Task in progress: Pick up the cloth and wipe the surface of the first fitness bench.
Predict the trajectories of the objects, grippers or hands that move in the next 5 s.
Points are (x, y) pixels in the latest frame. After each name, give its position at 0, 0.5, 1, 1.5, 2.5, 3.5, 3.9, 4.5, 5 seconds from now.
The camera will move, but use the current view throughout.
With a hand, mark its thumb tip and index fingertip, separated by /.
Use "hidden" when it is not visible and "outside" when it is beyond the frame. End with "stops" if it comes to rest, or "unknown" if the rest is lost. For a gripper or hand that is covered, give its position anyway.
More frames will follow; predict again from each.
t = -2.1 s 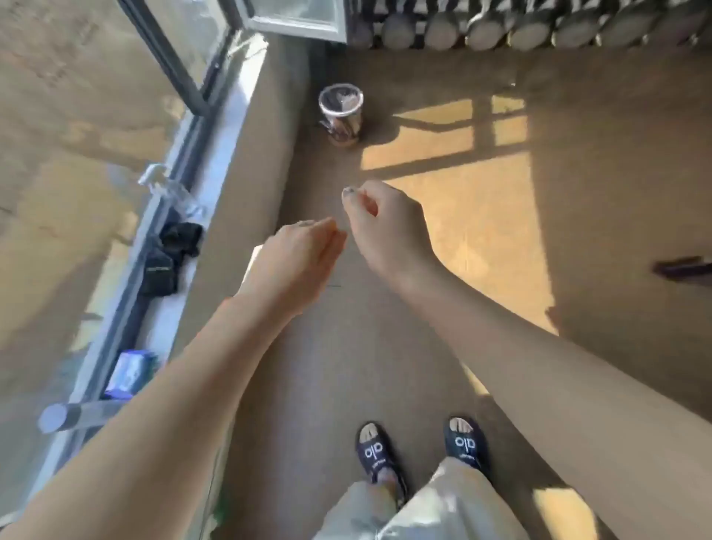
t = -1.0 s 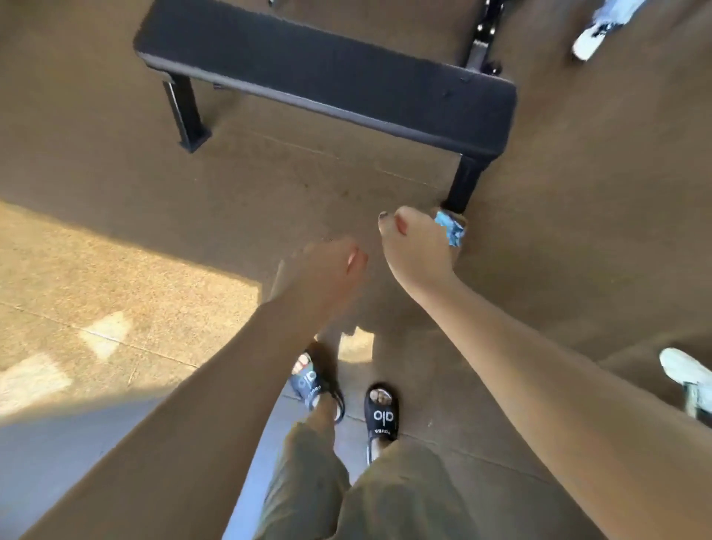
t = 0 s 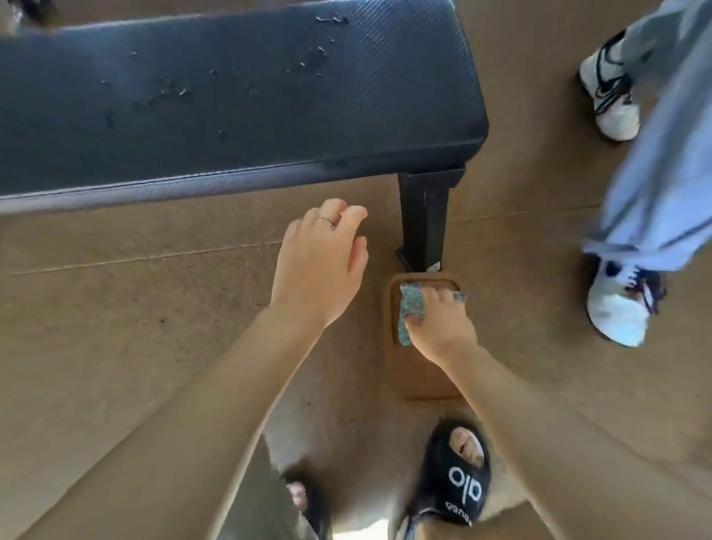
blue-green cleaning cloth: (418, 308) (409, 283) (375, 85) (374, 98) (365, 99) (443, 106) (361, 100) (382, 87) (324, 106)
left hand: (357, 237)/(356, 217) (311, 125)/(304, 123) (300, 118)/(295, 116) (296, 117)/(299, 116) (234, 119)/(238, 120) (230, 117)/(236, 117) (225, 120)/(230, 119) (212, 107)/(218, 111) (141, 102)/(155, 119)
right hand: (409, 313)/(424, 287) (417, 269)/(414, 264) (395, 73)/(398, 58) (375, 118)/(376, 75) (356, 119)/(362, 79) (425, 126)/(437, 100) (350, 126)/(354, 89) (359, 109)/(378, 78) (297, 120)/(330, 96)

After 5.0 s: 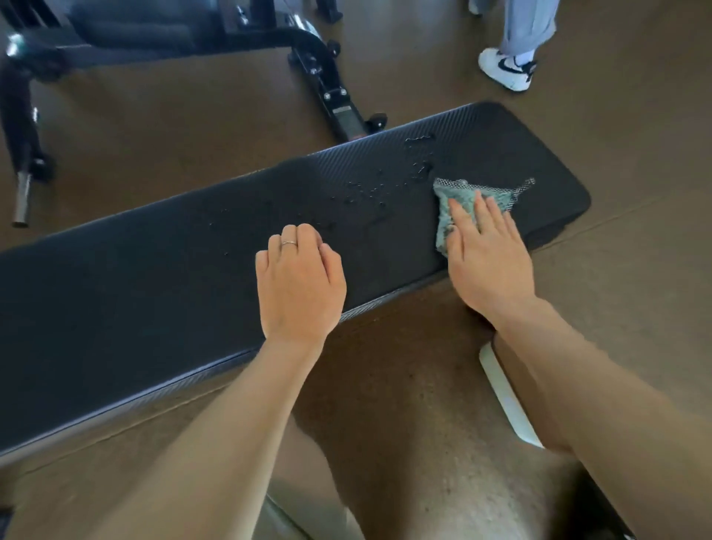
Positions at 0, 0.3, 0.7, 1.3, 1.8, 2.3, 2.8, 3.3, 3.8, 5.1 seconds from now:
blue-green cleaning cloth: (469, 208) (368, 239) (374, 224) (374, 188) (387, 139) (424, 124) (455, 136) (469, 132) (491, 137) (519, 126)
left hand: (317, 244)/(312, 254) (315, 238)/(316, 256) (314, 240)/(310, 258) (327, 243)/(315, 239) (336, 198)/(318, 184) stops
right hand: (456, 226)/(460, 198) (354, 275)/(348, 239) (361, 258)/(357, 223) (378, 205)/(359, 178) (390, 152)/(374, 131) (427, 136)/(412, 116) (457, 148)/(445, 126) (459, 147)/(451, 122) (476, 151)/(475, 126) (510, 139)/(523, 120)

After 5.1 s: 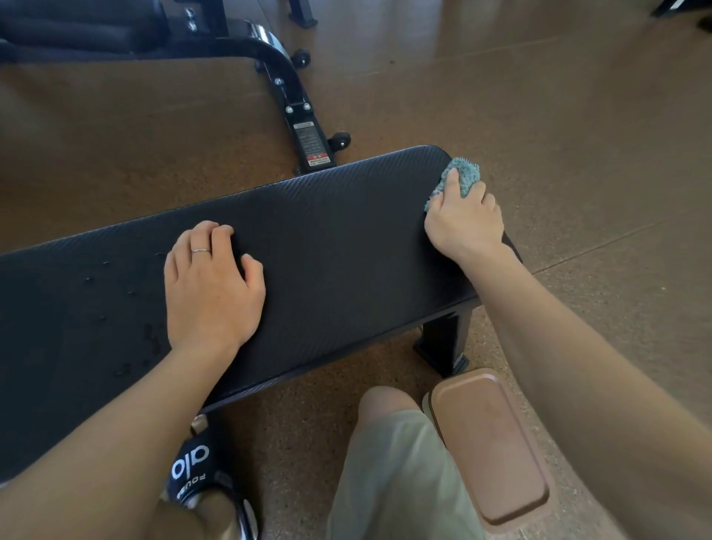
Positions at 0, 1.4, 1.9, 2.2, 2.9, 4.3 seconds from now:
blue-green cleaning cloth: (457, 179) (287, 182) (226, 207) (174, 298) (160, 221) (183, 342)
left hand: (243, 255)/(223, 235) (67, 307)/(38, 286) (77, 309)/(48, 289) (77, 309)/(50, 290) (76, 308)/(49, 289) outside
right hand: (446, 194)/(463, 172) (270, 199)/(272, 168) (223, 225)/(212, 195) (178, 335)/(159, 295) (158, 240)/(147, 210) (149, 378)/(184, 321)

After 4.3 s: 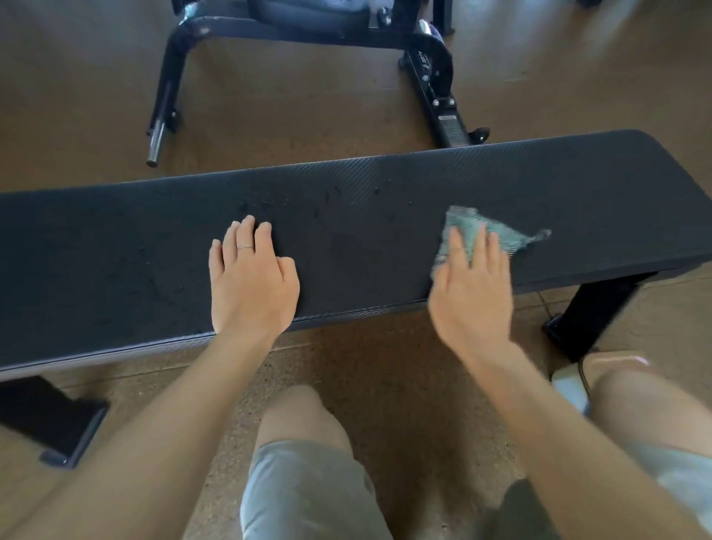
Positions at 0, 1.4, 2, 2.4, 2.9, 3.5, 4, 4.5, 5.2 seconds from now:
blue-green cleaning cloth: (473, 237) (443, 211) (323, 189) (372, 176) (330, 156) (321, 154) (358, 175) (331, 228) (235, 284)
left hand: (274, 254)/(260, 225) (277, 254)/(260, 228) (276, 259)/(259, 230) (274, 261)/(260, 232) (275, 261)/(260, 231) (274, 261)/(258, 232) (275, 259)/(261, 232) (270, 255)/(259, 225) (156, 278)/(156, 264)
right hand: (449, 258)/(461, 226) (429, 231)/(438, 203) (306, 218)/(305, 183) (353, 196)/(356, 167) (322, 170)/(325, 152) (321, 169)/(327, 166) (352, 197)/(353, 174) (316, 259)/(317, 224) (251, 329)/(226, 291)

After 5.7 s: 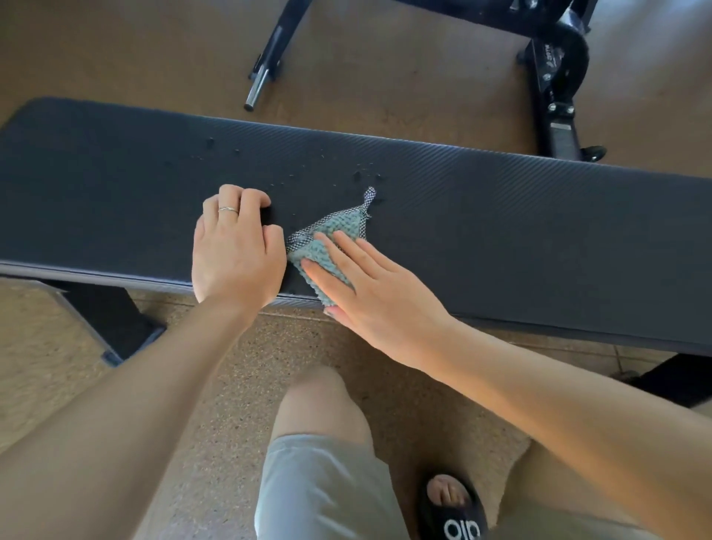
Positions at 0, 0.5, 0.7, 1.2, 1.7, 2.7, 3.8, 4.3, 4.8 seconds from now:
blue-green cleaning cloth: (329, 248) (302, 246) (364, 260) (344, 186) (326, 149) (332, 132) (276, 147) (211, 219) (204, 234)
left hand: (259, 224)/(262, 210) (250, 218)/(259, 207) (255, 221)/(260, 209) (254, 223)/(259, 207) (253, 226)/(257, 207) (255, 214)/(259, 210) (152, 221)/(147, 204) (142, 215)/(149, 203) (125, 206)/(145, 198)
right hand: (332, 300)/(312, 250) (310, 301)/(283, 258) (380, 310)/(353, 268) (343, 216)/(330, 186) (328, 167)/(318, 139) (329, 137)/(332, 131) (266, 171)/(262, 141) (204, 265)/(189, 224) (208, 286)/(174, 240)

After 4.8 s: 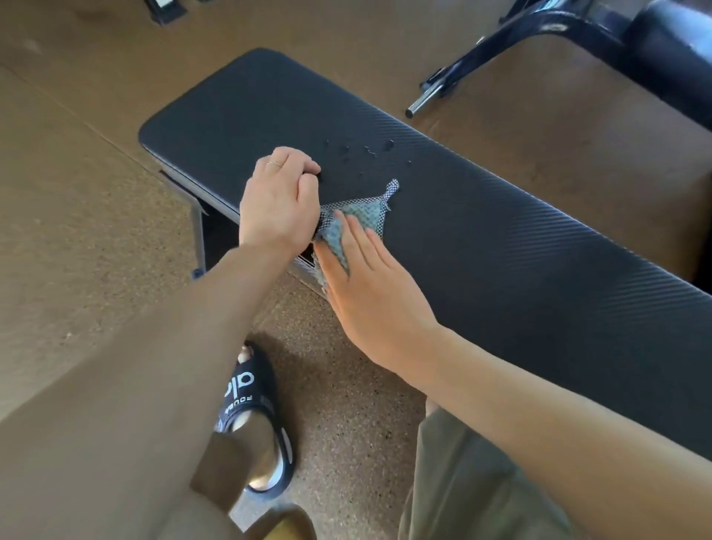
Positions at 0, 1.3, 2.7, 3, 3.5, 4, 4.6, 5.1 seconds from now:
blue-green cleaning cloth: (352, 230) (379, 121) (451, 153) (376, 113) (290, 168) (307, 218) (283, 207) (249, 182)
left hand: (301, 175)/(315, 172) (279, 174)/(260, 165) (275, 171)/(262, 169) (238, 126)/(238, 141) (240, 108)/(245, 130) (190, 90)/(192, 104) (191, 90)/(194, 103) (185, 91)/(196, 99)
right hand: (331, 277)/(325, 223) (372, 137)/(375, 113) (448, 163)/(455, 143) (361, 122)/(385, 113) (256, 189)/(280, 165) (285, 266)/(289, 216) (295, 260)/(264, 201) (235, 222)/(235, 184)

